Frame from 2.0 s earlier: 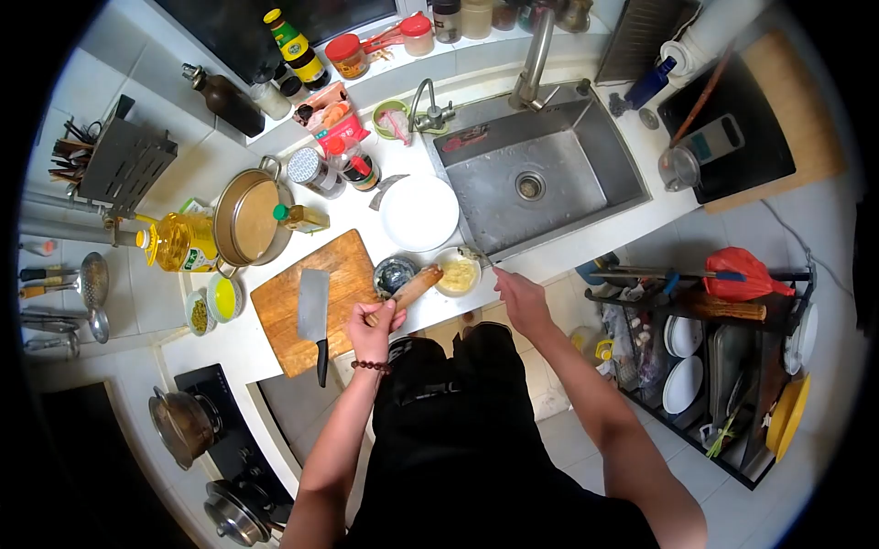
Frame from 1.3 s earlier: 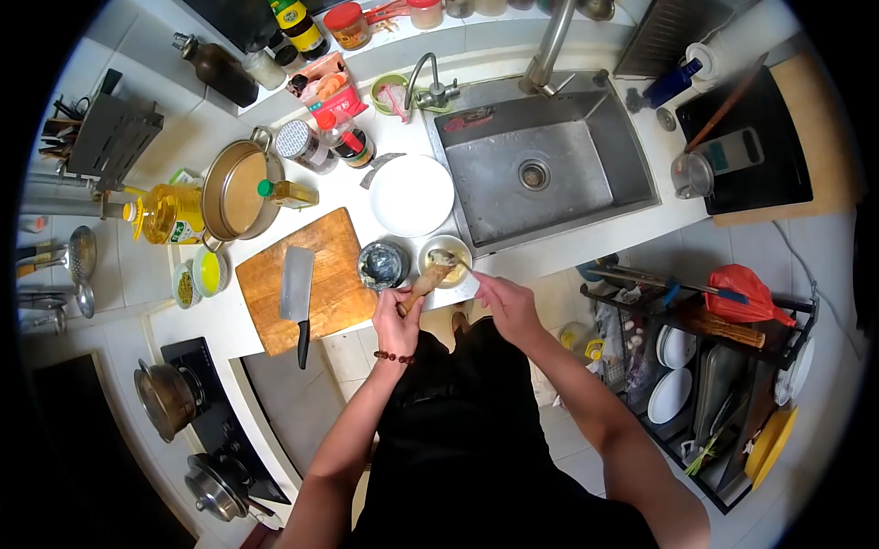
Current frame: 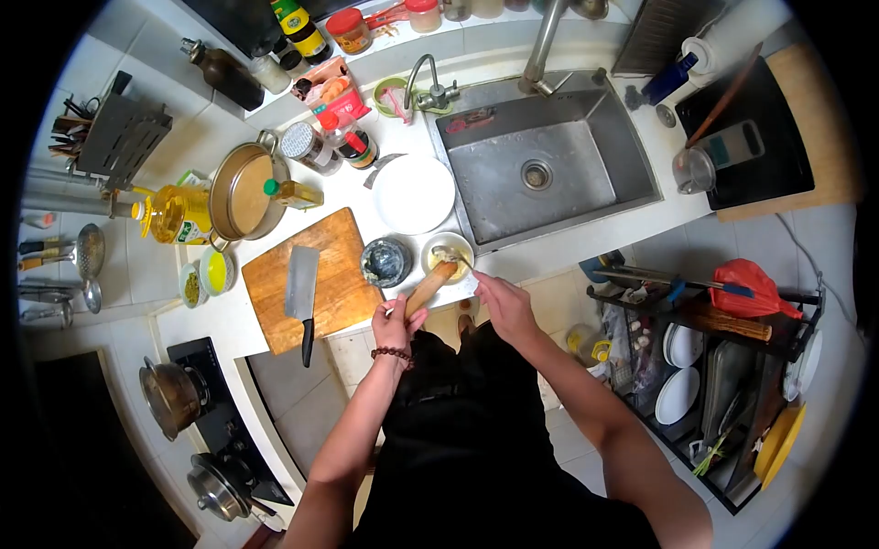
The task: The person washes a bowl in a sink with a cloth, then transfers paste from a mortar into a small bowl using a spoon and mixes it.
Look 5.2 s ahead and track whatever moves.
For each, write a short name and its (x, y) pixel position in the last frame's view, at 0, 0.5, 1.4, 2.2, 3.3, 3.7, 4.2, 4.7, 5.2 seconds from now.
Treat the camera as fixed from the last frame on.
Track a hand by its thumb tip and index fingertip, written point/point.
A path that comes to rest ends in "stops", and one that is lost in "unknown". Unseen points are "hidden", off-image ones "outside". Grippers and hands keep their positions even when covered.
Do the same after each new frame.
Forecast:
wooden pestle: (427, 287) (433, 294) (427, 290) (430, 289) (427, 292) (429, 288) (411, 287) (416, 320) (385, 295)
left hand: (399, 294)/(399, 303) (401, 299)/(411, 307) (416, 299)/(427, 310) (410, 299)/(436, 311) (418, 313)/(415, 317) (415, 310)/(420, 317) (408, 315)/(417, 315) (413, 339)/(411, 316) (384, 319)/(377, 303)
right hand: (488, 287)/(479, 271) (487, 292)/(480, 276) (491, 287)/(482, 268) (491, 287)/(482, 270) (489, 279)/(481, 265) (490, 281)/(481, 265) (460, 272)/(458, 260) (472, 258)/(465, 247) (469, 271)/(460, 257)

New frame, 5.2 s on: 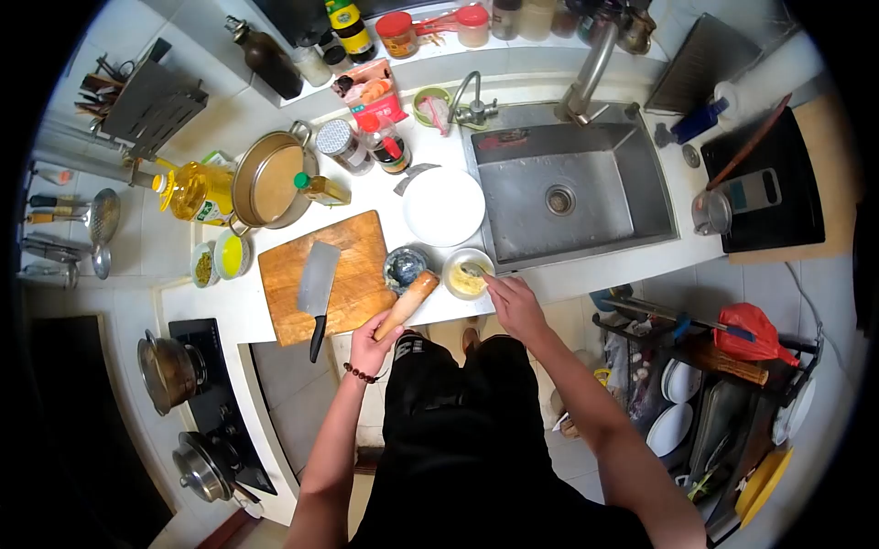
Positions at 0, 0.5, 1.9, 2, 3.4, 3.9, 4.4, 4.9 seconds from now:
wooden pestle: (407, 303) (346, 298) (340, 262) (339, 261) (342, 267) (347, 272) (351, 276) (349, 284)
metal spoon: (483, 276) (408, 279) (384, 278) (379, 275) (397, 273) (397, 273) (399, 276) (395, 283)
left hand: (402, 326)/(397, 310) (343, 323)/(343, 316) (323, 282)/(331, 276) (322, 281)/(330, 276) (326, 288)/(333, 284) (331, 291)/(338, 287) (336, 297)/(342, 293) (336, 305)/(336, 292)
right hand: (493, 290)/(486, 276) (418, 289)/(412, 278) (391, 287)/(389, 275) (385, 289)/(381, 274) (401, 295)/(401, 278) (400, 296)/(397, 278) (406, 298)/(399, 282) (398, 289)/(399, 284)

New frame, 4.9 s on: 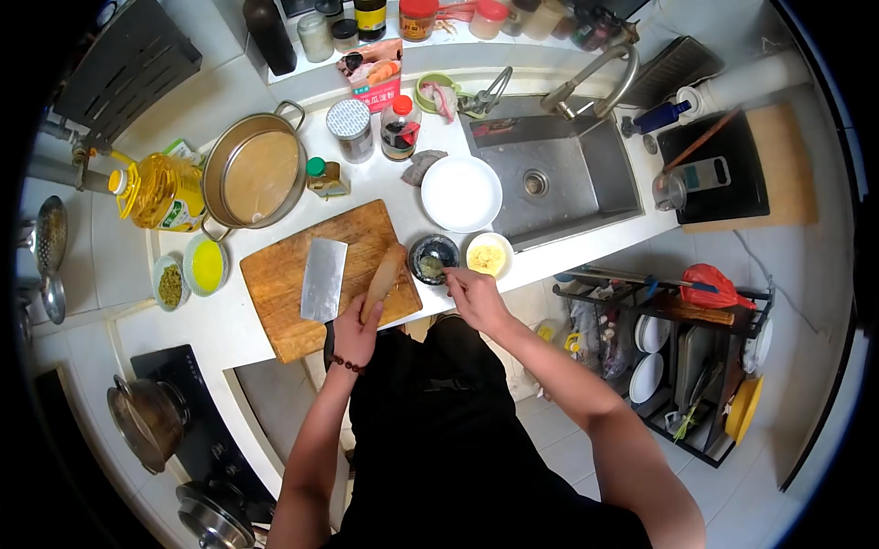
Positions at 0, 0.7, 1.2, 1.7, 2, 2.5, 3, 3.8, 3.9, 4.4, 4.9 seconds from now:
wooden pestle: (382, 280) (399, 298) (385, 300) (353, 292) stops
metal spoon: (445, 273) (455, 271) (457, 268) (456, 267) (456, 266) (460, 267) (464, 268) (485, 260) (502, 260) (531, 261) (519, 254)
left hand: (380, 305)/(371, 291) (402, 323)/(388, 299) (392, 326)/(375, 310) (367, 318)/(345, 296) (365, 315)/(343, 293) (421, 289)/(413, 267) (421, 282)/(415, 266) (443, 273)/(439, 258) (458, 269)/(454, 252) (494, 267)/(494, 257) (440, 281)/(420, 258)
right hand: (451, 278)/(447, 273) (469, 268)/(459, 267) (468, 269)/(460, 265) (468, 267)/(458, 264) (468, 268)/(460, 265) (470, 270)/(461, 265) (473, 271)/(463, 267) (503, 264)/(489, 260) (520, 262)/(506, 259) (539, 286)/(535, 270) (533, 281)/(528, 264)

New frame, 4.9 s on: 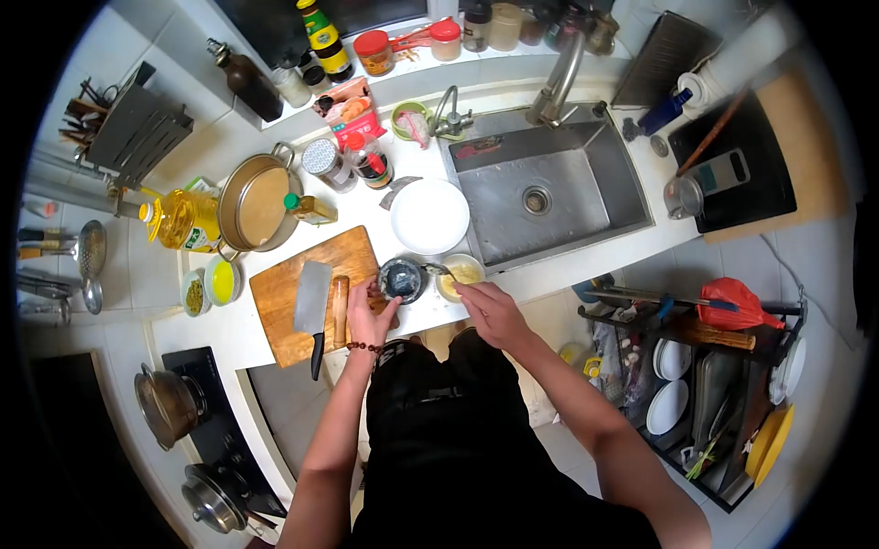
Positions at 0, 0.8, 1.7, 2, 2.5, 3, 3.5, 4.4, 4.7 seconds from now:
metal spoon: (449, 274) (398, 292) (388, 303) (393, 304) (396, 287) (402, 290) (405, 294) (482, 281) (478, 277)
left hand: (396, 300)/(376, 279) (382, 311)/(367, 287) (365, 302)/(361, 288) (364, 302)/(362, 287) (369, 304)/(367, 285) (371, 303)/(368, 280) (378, 294)/(376, 282) (423, 281)/(424, 270) (386, 292)/(379, 281)
right hand: (465, 302)/(458, 285) (405, 311)/(394, 298) (396, 316)/(388, 304) (399, 318)/(392, 306) (395, 305)/(393, 293) (401, 296)/(402, 291) (409, 299)/(408, 292) (490, 304)/(486, 288) (491, 299)/(482, 282)

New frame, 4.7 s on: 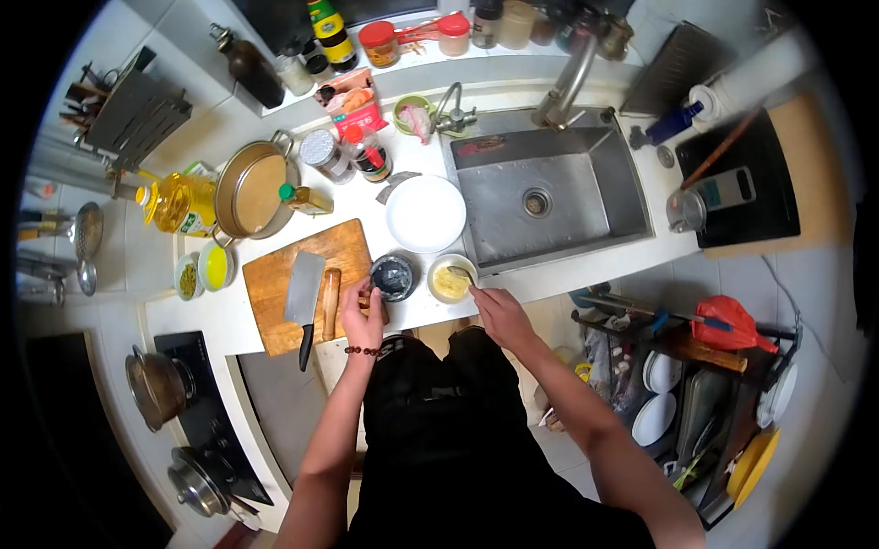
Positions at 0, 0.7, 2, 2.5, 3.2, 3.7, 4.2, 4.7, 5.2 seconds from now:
dark stone mortar: (391, 277) (391, 277) (386, 283) (399, 193) (399, 141) (421, 139) (432, 140) stops
small gooseneck faucet: (449, 95) (449, 95) (449, 95) (449, 95) (450, 119) (453, 125) (452, 114) (453, 114) (461, 112)
left hand: (376, 289)/(370, 278) (437, 295)/(429, 290) (402, 306)/(371, 264) (425, 216)/(376, 173) (421, 159)/(376, 125) (442, 157)/(399, 124) (451, 159)/(410, 123) stops
right hand: (481, 303)/(474, 286) (474, 303)/(467, 288) (490, 286)/(485, 278) (502, 142)/(494, 154) (472, 115)/(469, 115) (469, 134)/(470, 116) (474, 133)/(463, 106) (478, 130)/(464, 107) (479, 124)/(467, 108)

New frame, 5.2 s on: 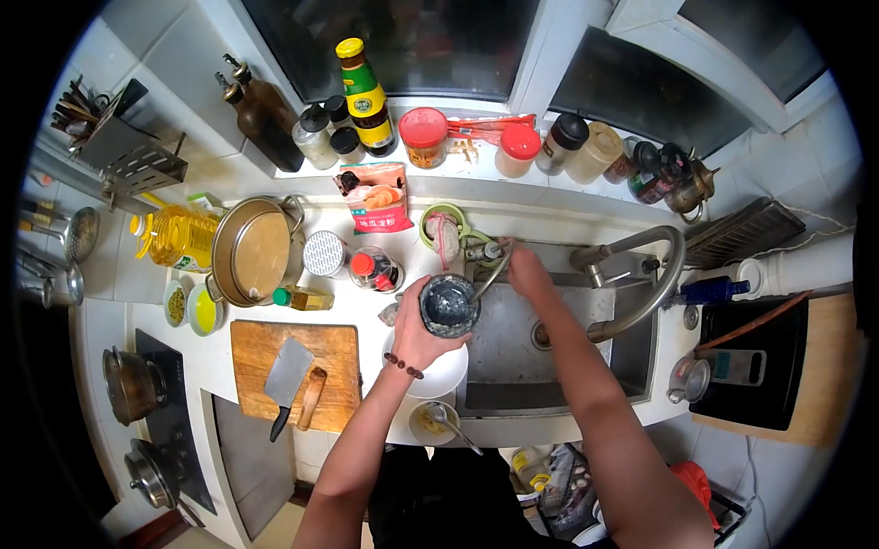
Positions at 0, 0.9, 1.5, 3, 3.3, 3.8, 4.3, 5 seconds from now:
metal spoon: (455, 427) (455, 427) (443, 427) (359, 447) (363, 450) (369, 442) (385, 425) (380, 429)
dark stone mortar: (449, 305) (376, 370) (361, 420) (370, 417) stops
small gooseneck faucet: (496, 270) (478, 267) stops
left hand: (466, 332)/(427, 277) (400, 396)/(353, 349) (377, 440)/(349, 399) (367, 447)/(343, 398) (364, 450)/(339, 404) (363, 451)/(340, 404) (363, 449)/(342, 406) (365, 444)/(347, 400)
right hand: (513, 266)/(505, 243) (489, 410)/(496, 391) (447, 441)/(446, 430) (358, 477)/(351, 467) (361, 478)/(354, 468) (367, 468)/(363, 459) (379, 443)/(380, 434) (375, 448)/(376, 438)

